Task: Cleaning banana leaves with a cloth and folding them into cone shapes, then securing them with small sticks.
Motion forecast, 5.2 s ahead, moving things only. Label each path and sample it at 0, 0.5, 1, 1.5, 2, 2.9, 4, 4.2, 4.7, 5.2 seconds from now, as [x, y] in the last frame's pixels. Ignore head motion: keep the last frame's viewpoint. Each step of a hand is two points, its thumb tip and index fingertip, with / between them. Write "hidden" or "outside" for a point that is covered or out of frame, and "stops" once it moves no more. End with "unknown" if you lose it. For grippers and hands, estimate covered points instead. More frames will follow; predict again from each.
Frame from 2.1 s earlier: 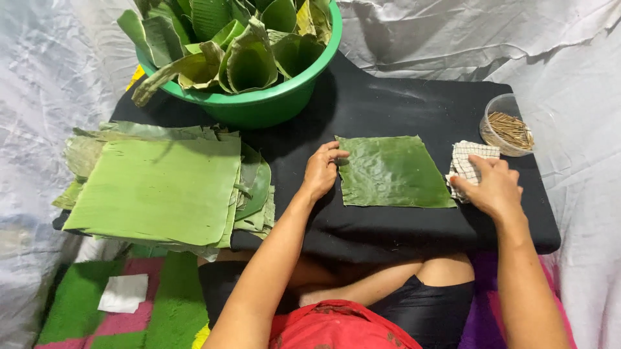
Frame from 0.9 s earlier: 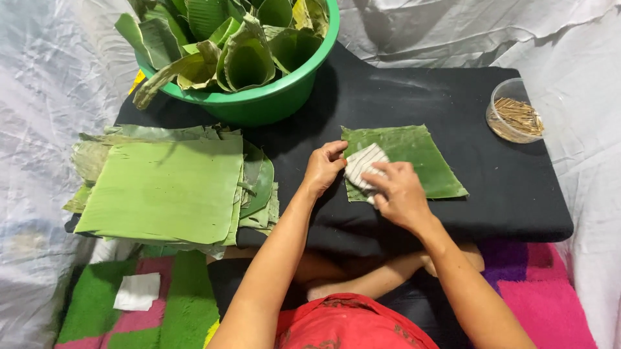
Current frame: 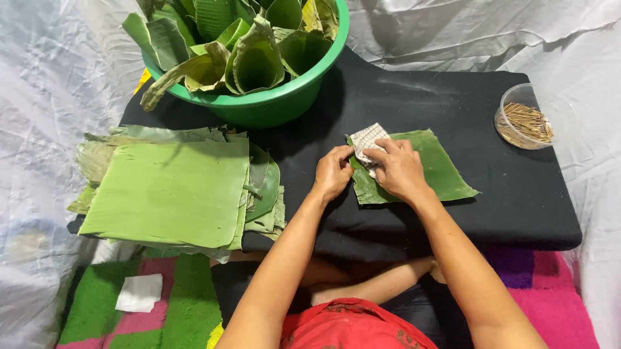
white checkered cloth: [370, 145] [417, 147] [437, 168] [396, 144] [411, 145] [408, 163] [406, 163] [379, 159] [420, 172] [444, 172]
left hand: [349, 169]/[355, 149] [349, 169]/[355, 148] [349, 169]/[355, 149] [351, 171]/[356, 151] [352, 169]/[357, 150] [349, 167]/[355, 149] [404, 181]/[412, 179] [375, 173]/[383, 175] [415, 189]/[422, 189] [438, 191]/[445, 191]
right hand: [381, 168]/[366, 156] [425, 174]/[411, 155] [443, 194]/[430, 173] [404, 168]/[390, 154] [412, 171]/[402, 152] [471, 195]/[477, 175] stops

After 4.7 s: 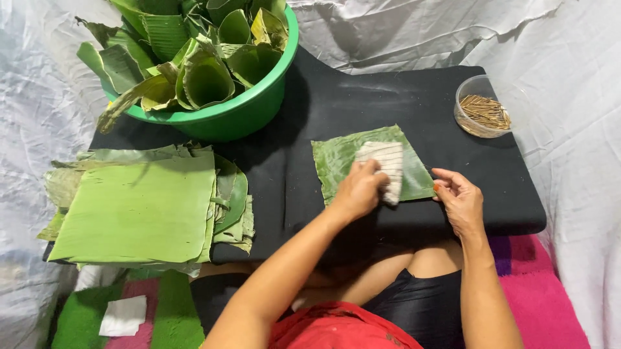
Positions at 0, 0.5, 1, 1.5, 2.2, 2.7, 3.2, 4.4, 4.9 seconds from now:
white checkered cloth: [382, 169] [405, 166] [329, 158] [371, 165] [403, 155] [393, 161] [390, 159] [459, 163] [459, 163]
dark green banana leaf piece: [370, 166] [368, 166] [371, 167] [368, 166] [366, 164] [364, 167] [358, 166] [397, 131] [364, 170]
left hand: [379, 186]/[386, 185] [401, 186]/[407, 185] [331, 173]/[335, 173] [364, 183]/[372, 184] [399, 174]/[409, 171] [334, 184]/[330, 162] [320, 172]/[322, 159] [323, 167]/[308, 137] [327, 179]/[331, 159]
right hand: [434, 187]/[435, 169] [432, 187]/[435, 169] [432, 188]/[433, 170] [431, 187]/[433, 170] [431, 185]/[432, 167] [430, 187]/[427, 172] [396, 184]/[391, 166] [406, 172]/[410, 158] [394, 175]/[398, 162]

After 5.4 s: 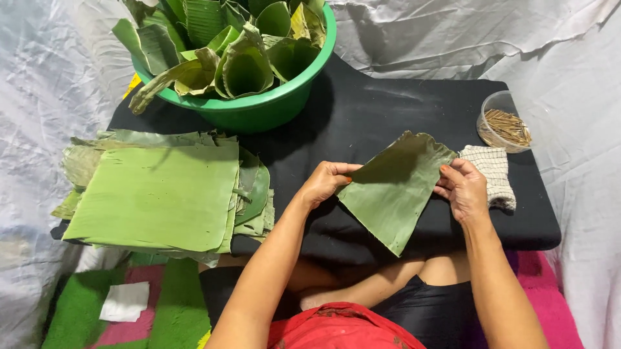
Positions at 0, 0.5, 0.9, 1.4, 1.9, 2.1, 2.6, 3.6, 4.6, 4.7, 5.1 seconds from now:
dark green banana leaf piece: [396, 186] [393, 184] [392, 195] [388, 198] [392, 188] [398, 194] [405, 203] [403, 200] [384, 147] stops
left hand: [353, 183]/[363, 166] [345, 178]/[369, 166] [355, 180]/[373, 161] [358, 174]/[365, 163] [360, 174]/[364, 154] [361, 179]/[370, 162] [361, 178]/[368, 170] [366, 186]/[370, 179] [366, 178]/[358, 157] [364, 180]/[362, 153] [363, 175]/[367, 143]
right hand: [442, 165]/[447, 162] [423, 161]/[410, 172] [397, 182]/[396, 176] [407, 189]/[403, 192] [421, 175]/[425, 169] [406, 187]/[415, 168] [406, 194]/[407, 179] [422, 192]/[416, 181] [400, 173]/[415, 162] [394, 171]/[410, 152] [396, 164]/[426, 154]

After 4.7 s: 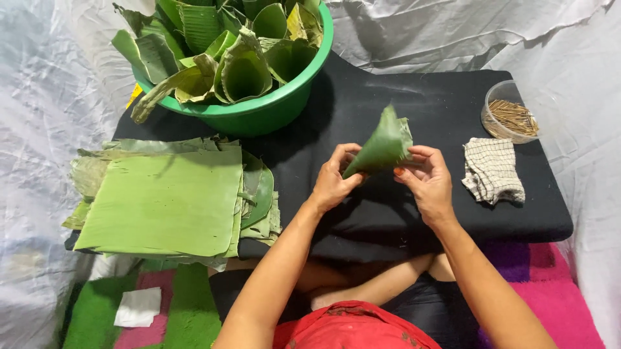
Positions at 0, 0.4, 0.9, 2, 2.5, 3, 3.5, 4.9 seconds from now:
dark green banana leaf piece: [382, 146] [384, 143] [389, 148] [372, 165] [396, 153] [410, 155] [411, 148] [471, 97]
left hand: [365, 178]/[361, 151] [364, 173]/[366, 141] [372, 179]/[383, 153] [366, 144]/[367, 163] [395, 154]/[385, 122] [403, 154]/[395, 149] [424, 163]/[407, 159] [494, 110]/[454, 60]
right hand: [394, 168]/[410, 147] [396, 161]/[426, 149] [395, 164]/[399, 151] [378, 199]/[383, 157] [416, 189]/[405, 167] [425, 194]/[417, 183] [418, 185]/[415, 176] [512, 127]/[516, 121]

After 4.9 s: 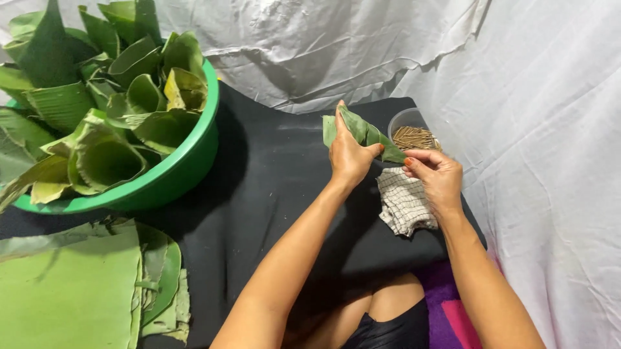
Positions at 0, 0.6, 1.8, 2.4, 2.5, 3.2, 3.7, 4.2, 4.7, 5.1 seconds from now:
dark green banana leaf piece: [363, 135] [362, 132] [344, 138] [336, 159] [332, 161] [305, 176] [303, 181] [309, 186] [308, 191] [300, 190]
small wooden stick: hidden hidden [394, 135] [360, 170] [356, 171] [338, 189] [330, 190] [330, 192] [327, 195] [328, 197]
left hand: [383, 148]/[338, 102] [374, 135]/[335, 108] [357, 139]/[314, 126] [349, 165]/[306, 134] [348, 169]/[304, 136] [327, 182]/[284, 144] [324, 190]/[281, 148] [318, 185]/[290, 156] [317, 195]/[292, 156] [301, 186]/[281, 149]
right hand: [406, 159]/[409, 151] [423, 135]/[420, 128] [403, 137]/[397, 129] [367, 174]/[361, 168] [364, 174]/[360, 169] [346, 196]/[344, 193] [337, 193]/[334, 190] [334, 193]/[333, 189] [328, 194]/[335, 188] [344, 192]/[345, 180]

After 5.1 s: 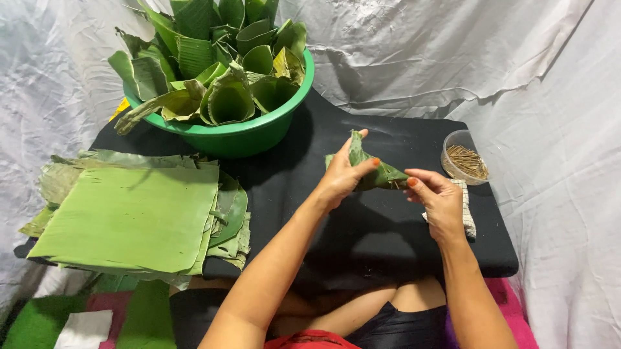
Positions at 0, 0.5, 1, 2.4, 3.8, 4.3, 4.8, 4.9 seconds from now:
dark green banana leaf piece: [371, 169] [361, 167] [357, 175] [368, 185] [358, 188] [355, 187] [360, 182] [361, 181]
left hand: [376, 163]/[364, 131] [342, 155]/[339, 141] [348, 174]/[347, 165] [349, 183]/[352, 181] [346, 193]/[344, 177] [334, 186]/[339, 179] stops
right hand: [409, 179]/[411, 170] [404, 189]/[410, 180] [397, 197]/[398, 188] [407, 204]/[413, 200] [389, 212]/[393, 194] [393, 211]/[397, 195] [375, 207]/[378, 191] [381, 191]/[379, 177]

